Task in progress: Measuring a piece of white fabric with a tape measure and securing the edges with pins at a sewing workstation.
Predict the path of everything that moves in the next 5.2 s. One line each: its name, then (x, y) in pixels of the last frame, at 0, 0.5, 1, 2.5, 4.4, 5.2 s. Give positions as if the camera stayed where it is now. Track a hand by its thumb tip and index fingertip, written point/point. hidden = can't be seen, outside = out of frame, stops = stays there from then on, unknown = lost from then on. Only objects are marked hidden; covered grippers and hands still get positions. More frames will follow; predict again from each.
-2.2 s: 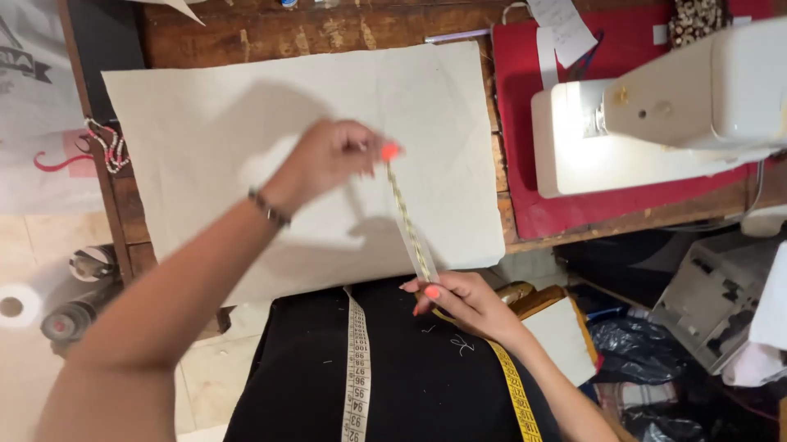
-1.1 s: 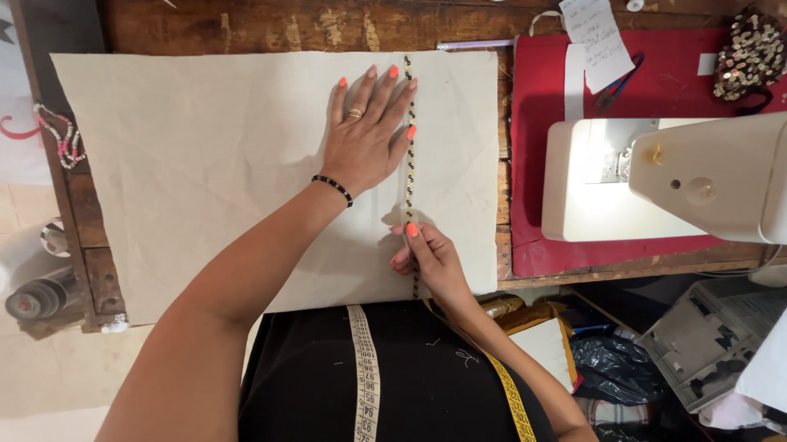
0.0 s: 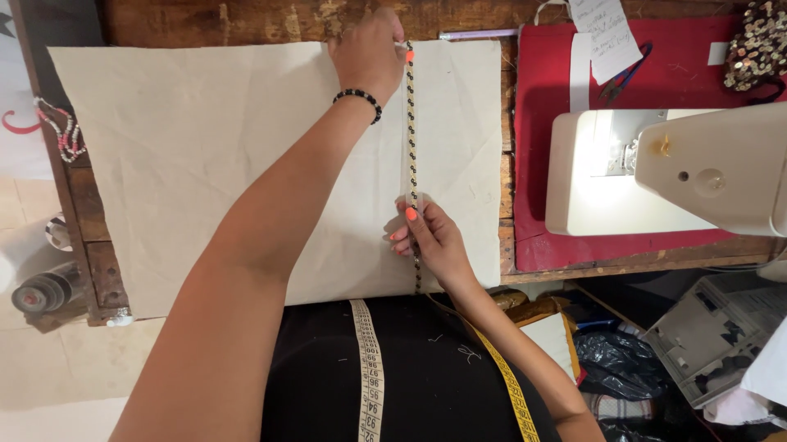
black and gold beaded trim strip: (413, 169) (413, 169) (413, 171) (414, 170) (419, 191) (414, 168)
left hand: (390, 49)/(398, 42) (390, 47)/(403, 52) (385, 51)/(395, 57) (419, 120)/(415, 75) (430, 131)/(405, 108) (418, 126)/(413, 73)
right hand: (410, 211)/(397, 206) (414, 217)/(399, 226) (414, 222)/(409, 246) (414, 218)/(404, 238) (424, 302)/(418, 315) (417, 307)/(411, 314)

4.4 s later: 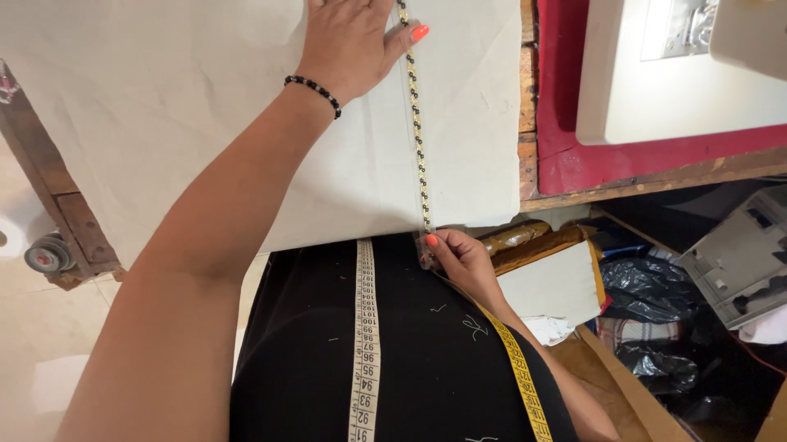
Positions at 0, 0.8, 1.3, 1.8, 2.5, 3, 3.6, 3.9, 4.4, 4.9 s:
black and gold beaded trim strip: (416, 110) (407, 82) (400, 81) (398, 83) (393, 82) (397, 80) (396, 79) (396, 81) (394, 89) (394, 88)
left hand: (421, 25)/outside (405, 19)/outside outside/(367, 9) outside outside outside outside outside outside outside
right hand: (430, 238)/(424, 253) (421, 245)/(416, 252) (421, 248)/(412, 250) (421, 247)/(412, 252) (416, 248)/(410, 253) (424, 247)/(416, 251) (418, 242)/(410, 245) stops

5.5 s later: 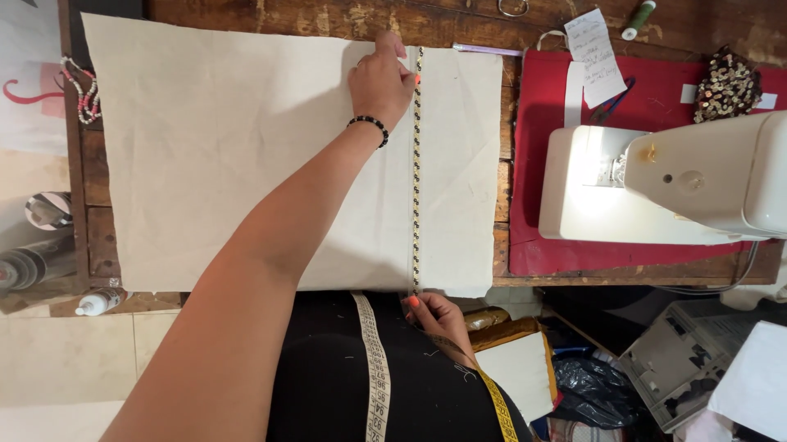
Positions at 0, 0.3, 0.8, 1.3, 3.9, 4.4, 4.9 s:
black and gold beaded trim strip: (417, 169) (417, 169) (416, 169) (415, 167) (433, 196) (418, 192) (416, 180)
left hand: (403, 79)/(400, 58) (405, 71)/(401, 56) (432, 133)/(427, 82) (417, 113)/(418, 74) unknown
right hand: (412, 300)/(404, 304) (411, 299)/(404, 302) (411, 299)/(403, 301) (410, 300)/(403, 305) (466, 306)/(454, 311) (416, 304)/(410, 308) (418, 310)/(417, 302)

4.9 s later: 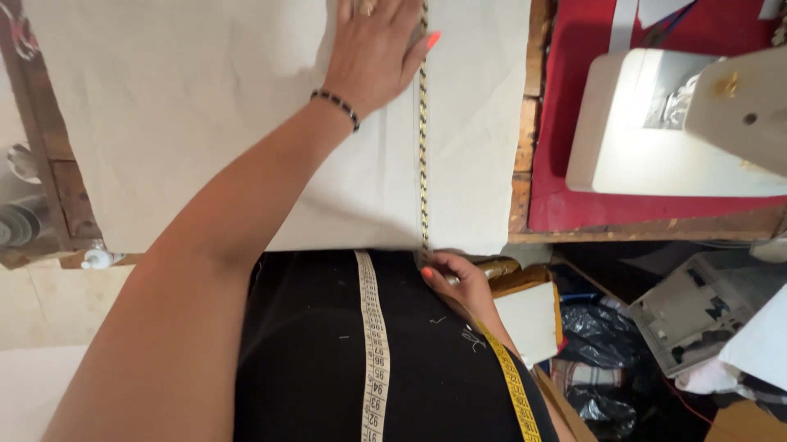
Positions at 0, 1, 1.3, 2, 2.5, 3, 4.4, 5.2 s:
black and gold beaded trim strip: (423, 125) (418, 93) (418, 93) (418, 93) (420, 92) stops
right hand: (425, 270)/(424, 260) (432, 28)/(438, 31) (432, 28)/(435, 31) (435, 1)/(441, 1) outside outside outside outside

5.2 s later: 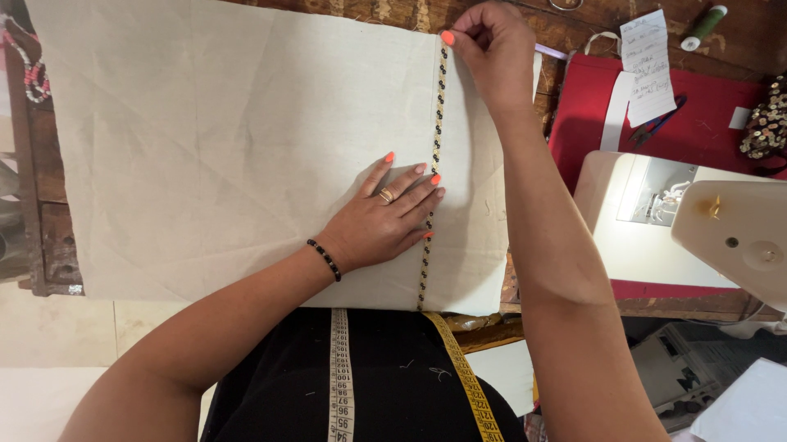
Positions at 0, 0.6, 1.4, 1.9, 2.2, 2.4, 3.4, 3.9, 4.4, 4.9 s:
left hand: (428, 224)/(439, 194) (430, 225)/(440, 194) (428, 92)/(450, 73) (449, 116)/(455, 72) (445, 116)/(454, 71) (445, 116)/(454, 68) (446, 128)/(463, 86) (450, 128)/(469, 85) (443, 127)/(457, 83) (436, 126)/(442, 84)
right hand: (445, 35)/(457, 34) (441, 132)/(432, 93) (440, 136)/(440, 103) (507, 82)/(506, 66) (579, 11)/outside (555, 27)/(561, 12) outside outside unknown

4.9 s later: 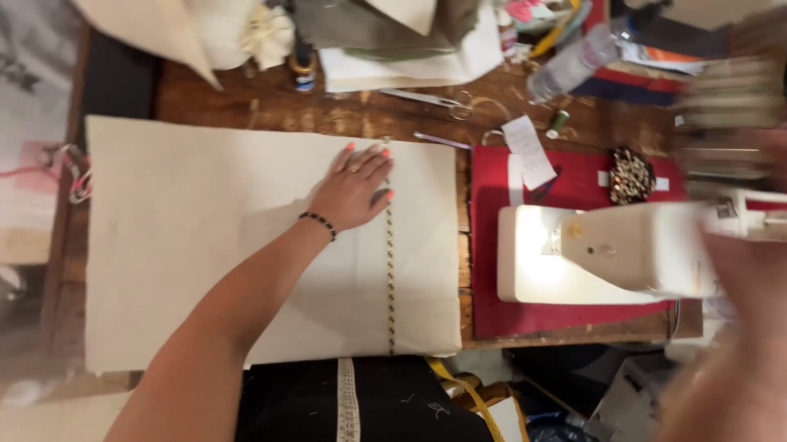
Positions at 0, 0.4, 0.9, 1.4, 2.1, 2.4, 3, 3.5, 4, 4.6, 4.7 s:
sequined pincushion: (733, 108) (387, 98) (393, 103) stops
small sewing pin: hidden hidden hidden hidden hidden (403, 165) (394, 171) (382, 233) (377, 241) stops
left hand: (390, 194)/(390, 165) (387, 190)/(387, 160) (388, 191)/(386, 160) (389, 191)/(388, 161) (380, 175)/(389, 166) (376, 157)/(385, 162) (369, 139)/(381, 135) (382, 135)/(387, 136) (379, 136)/(380, 142) (373, 142)/(376, 146) (373, 144)/(377, 149)
right hand: (600, 189)/(661, 132) (389, 112)/(397, 73) (391, 86)/(387, 80) (396, 83)/(401, 86) (425, 110)/(424, 115) (418, 158)/(413, 164) (402, 174)/(402, 183) (390, 238)/(389, 239) (384, 246)/(385, 245) stops

